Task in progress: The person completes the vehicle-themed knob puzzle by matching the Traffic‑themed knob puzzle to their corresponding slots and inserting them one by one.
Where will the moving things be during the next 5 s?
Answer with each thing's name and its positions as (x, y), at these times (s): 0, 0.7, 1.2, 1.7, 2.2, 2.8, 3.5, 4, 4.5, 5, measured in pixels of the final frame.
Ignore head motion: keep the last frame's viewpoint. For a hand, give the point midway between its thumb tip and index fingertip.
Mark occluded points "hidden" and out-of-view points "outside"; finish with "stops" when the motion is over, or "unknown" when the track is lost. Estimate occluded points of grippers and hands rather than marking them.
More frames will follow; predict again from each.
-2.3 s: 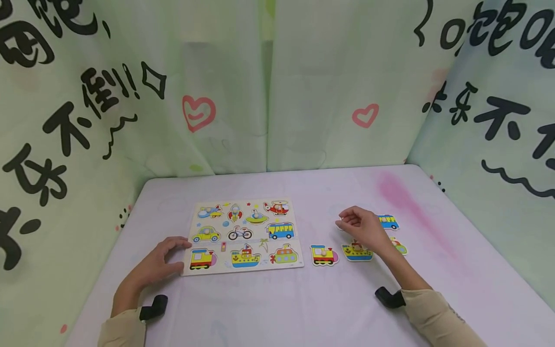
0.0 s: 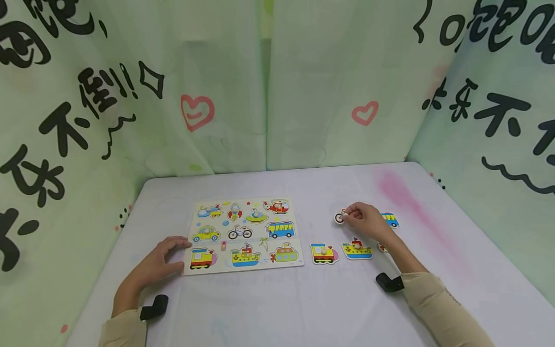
bicycle puzzle piece: (345, 218) (326, 218) (313, 221) (300, 222) (286, 222) (268, 222) (251, 221) (240, 227) (238, 231) (239, 232)
right hand: (351, 216) (332, 217) (319, 219) (305, 221) (292, 221) (276, 222) (258, 219) (249, 225) (246, 229) (245, 231)

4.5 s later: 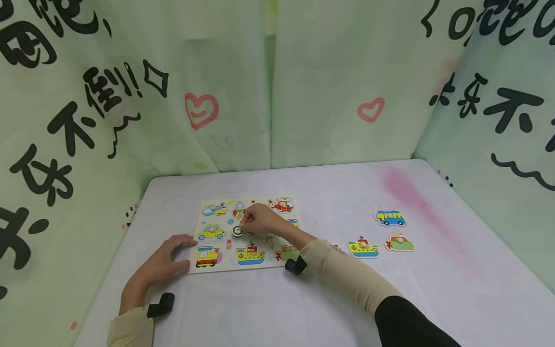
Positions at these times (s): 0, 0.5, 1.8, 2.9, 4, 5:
right hand: (251, 227) (250, 229) (256, 225) (271, 232) (309, 226) (353, 219)

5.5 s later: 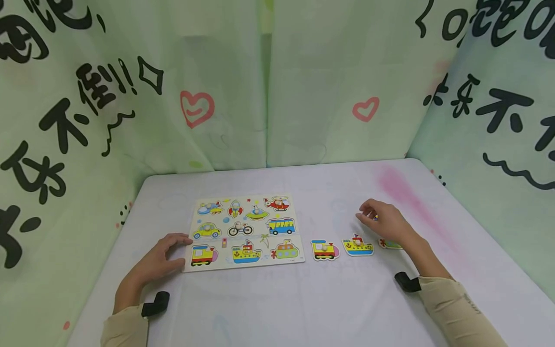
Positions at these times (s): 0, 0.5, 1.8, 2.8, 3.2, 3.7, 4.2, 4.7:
blue bus puzzle piece: hidden hidden (382, 216) (371, 212) (361, 211) (346, 211) (324, 214) (309, 214)
right hand: (364, 215) (376, 214) (384, 215) (375, 210) (366, 209) (350, 209) (330, 213) (314, 213)

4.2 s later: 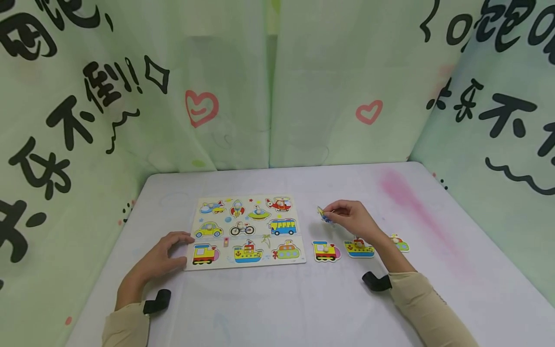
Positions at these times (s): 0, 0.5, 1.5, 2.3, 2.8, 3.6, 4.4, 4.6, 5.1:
blue bus puzzle piece: (326, 215) (311, 215) (285, 223) stops
right hand: (331, 214) (316, 214) (292, 220) (286, 223) (285, 225) (294, 227) (320, 236) (324, 239) (329, 244)

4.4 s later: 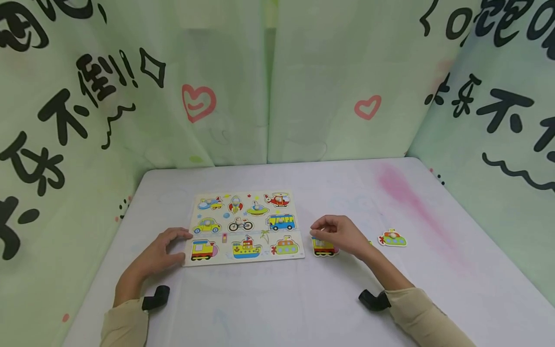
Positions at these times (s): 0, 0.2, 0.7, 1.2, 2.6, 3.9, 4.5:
red and yellow train puzzle piece: (324, 247) (324, 247) (324, 246) (323, 246) (280, 228) (218, 248) (204, 251)
right hand: (319, 231) (323, 235) (327, 239) (327, 242) (287, 226) (224, 243) (212, 246)

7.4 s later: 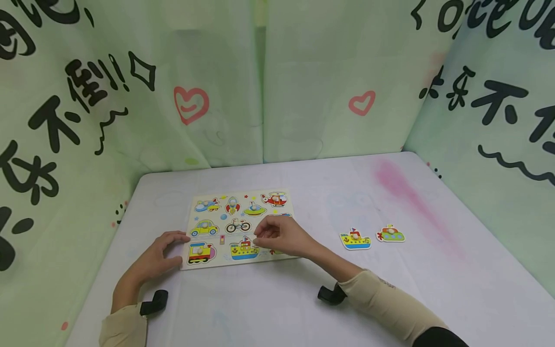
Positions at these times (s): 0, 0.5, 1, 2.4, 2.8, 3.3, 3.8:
yellow and blue ship puzzle piece: (356, 240) (356, 240) (356, 240) (356, 240) (355, 240) (355, 240) (347, 233)
right hand: (264, 239) (282, 240) (307, 238) (359, 232) (359, 233) (358, 234) (351, 227)

